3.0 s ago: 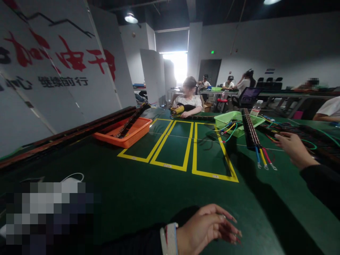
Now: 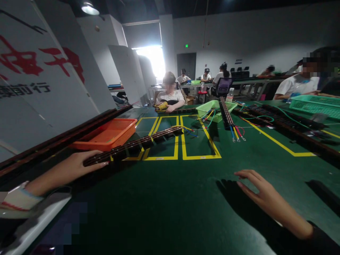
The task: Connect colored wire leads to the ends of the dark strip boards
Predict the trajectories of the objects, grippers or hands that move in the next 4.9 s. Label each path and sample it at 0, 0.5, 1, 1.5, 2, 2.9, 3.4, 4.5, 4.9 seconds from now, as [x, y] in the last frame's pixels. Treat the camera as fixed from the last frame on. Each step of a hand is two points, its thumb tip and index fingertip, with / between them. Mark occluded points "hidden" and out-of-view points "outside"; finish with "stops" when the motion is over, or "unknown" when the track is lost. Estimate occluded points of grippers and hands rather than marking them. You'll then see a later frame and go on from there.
dark strip board with colored wire leads: [137, 146] [151, 177] [152, 174] [149, 176] [146, 176] [145, 178] stops
left hand: [107, 164]/[108, 155] [114, 188]/[120, 176] [116, 179]/[124, 166] [183, 202]/[187, 197] [232, 210]/[236, 222] [211, 186]/[221, 194] [207, 183]/[216, 183] [208, 187]/[212, 185] [205, 186]/[213, 188]
right hand: [240, 185]/[234, 175] [213, 174]/[209, 162] [208, 180]/[206, 179] [209, 179]/[207, 180] [207, 175]/[204, 176] [204, 182]/[202, 181] [206, 181]/[202, 181] [203, 181]/[203, 185] [202, 184]/[204, 188]

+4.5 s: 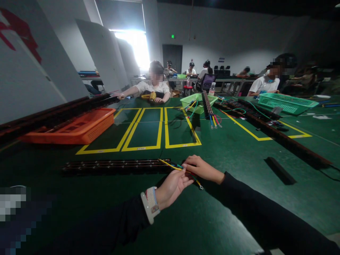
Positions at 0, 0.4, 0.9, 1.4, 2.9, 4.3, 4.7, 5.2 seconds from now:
left hand: [187, 169]/[191, 168] [184, 169]/[192, 170] [184, 169]/[192, 171] [183, 170]/[191, 170] [184, 163]/[190, 166] [184, 165]/[190, 163] stops
right hand: [183, 166]/[183, 169] [182, 168]/[184, 171] [185, 171]/[183, 171] [186, 169]/[184, 168] [191, 178]/[192, 176] [187, 173]/[189, 169] [187, 173]/[182, 171] [186, 172]/[183, 171]

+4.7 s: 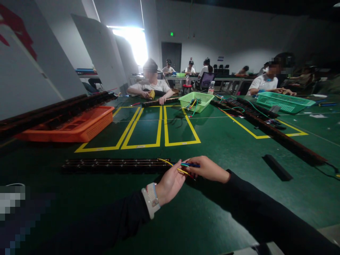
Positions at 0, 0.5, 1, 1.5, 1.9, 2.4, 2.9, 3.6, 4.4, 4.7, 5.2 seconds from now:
left hand: [183, 161]/[190, 158] [182, 160]/[191, 159] [183, 161]/[186, 164] [183, 161]/[191, 160] [182, 159]/[188, 161] [183, 159]/[186, 163] [181, 158]/[186, 162] [179, 158]/[185, 164] stops
right hand: [186, 169]/[182, 168] [186, 169]/[182, 168] [188, 169]/[185, 167] [187, 169]/[186, 169] [188, 167]/[184, 164] [189, 170]/[182, 163] [194, 168]/[183, 163] [190, 171]/[182, 168] [190, 159]/[185, 156] [189, 161]/[183, 156] [192, 159]/[182, 153]

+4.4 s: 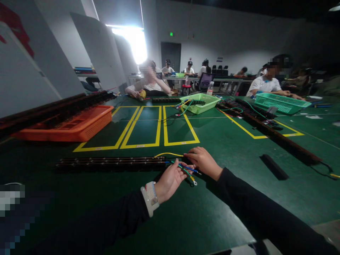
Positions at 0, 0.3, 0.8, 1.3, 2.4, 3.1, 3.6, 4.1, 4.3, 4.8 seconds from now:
left hand: [180, 160]/[186, 164] [180, 160]/[186, 164] [179, 159]/[185, 164] [180, 160]/[185, 165] [178, 159]/[185, 164] [181, 160]/[185, 166] [179, 159]/[184, 166] [181, 160]/[188, 165] [184, 162]/[190, 170] [191, 167]/[196, 182]
right hand: [189, 158]/[184, 156] [188, 160]/[183, 156] [191, 159]/[181, 152] [188, 162]/[180, 156] [191, 180]/[188, 177] [191, 160]/[189, 159] [190, 172]/[187, 162] [192, 164]/[187, 161] [191, 159]/[188, 159] [190, 169]/[190, 172]

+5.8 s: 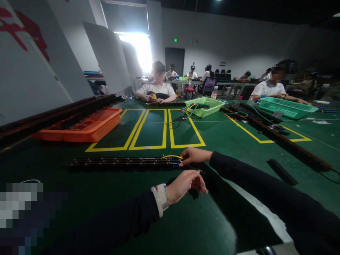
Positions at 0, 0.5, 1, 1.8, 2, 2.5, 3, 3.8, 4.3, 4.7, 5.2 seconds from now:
left hand: [201, 171]/[205, 185] [188, 159]/[201, 170] [182, 159]/[188, 160] [181, 157]/[191, 153] [182, 157]/[194, 157] [184, 159]/[190, 165] [186, 160]/[189, 163] [186, 160]/[193, 162] [185, 160]/[191, 166] [185, 159]/[191, 166] [186, 162]/[191, 166]
right hand: [180, 167]/[181, 164] [184, 163]/[185, 165] [185, 164]/[183, 163] [188, 164]/[190, 172] [188, 166]/[191, 171] [192, 167]/[193, 169] [192, 167]/[190, 164] [200, 173]/[188, 171] [199, 184]/[190, 180] [200, 162]/[192, 157] [194, 164]/[188, 162]

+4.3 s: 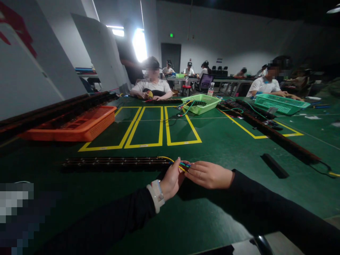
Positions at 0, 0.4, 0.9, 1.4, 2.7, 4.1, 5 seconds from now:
left hand: [181, 157]/[187, 162] [181, 156]/[187, 162] [182, 159]/[187, 163] [181, 158]/[188, 163] [180, 156]/[187, 163] [200, 170]/[202, 190] [200, 171]/[201, 191]
right hand: [194, 180]/[185, 177] [195, 158]/[188, 154] [190, 161]/[184, 159] [196, 187]/[191, 170] [192, 161]/[193, 163] [194, 173]/[189, 174] [175, 167]/[177, 165]

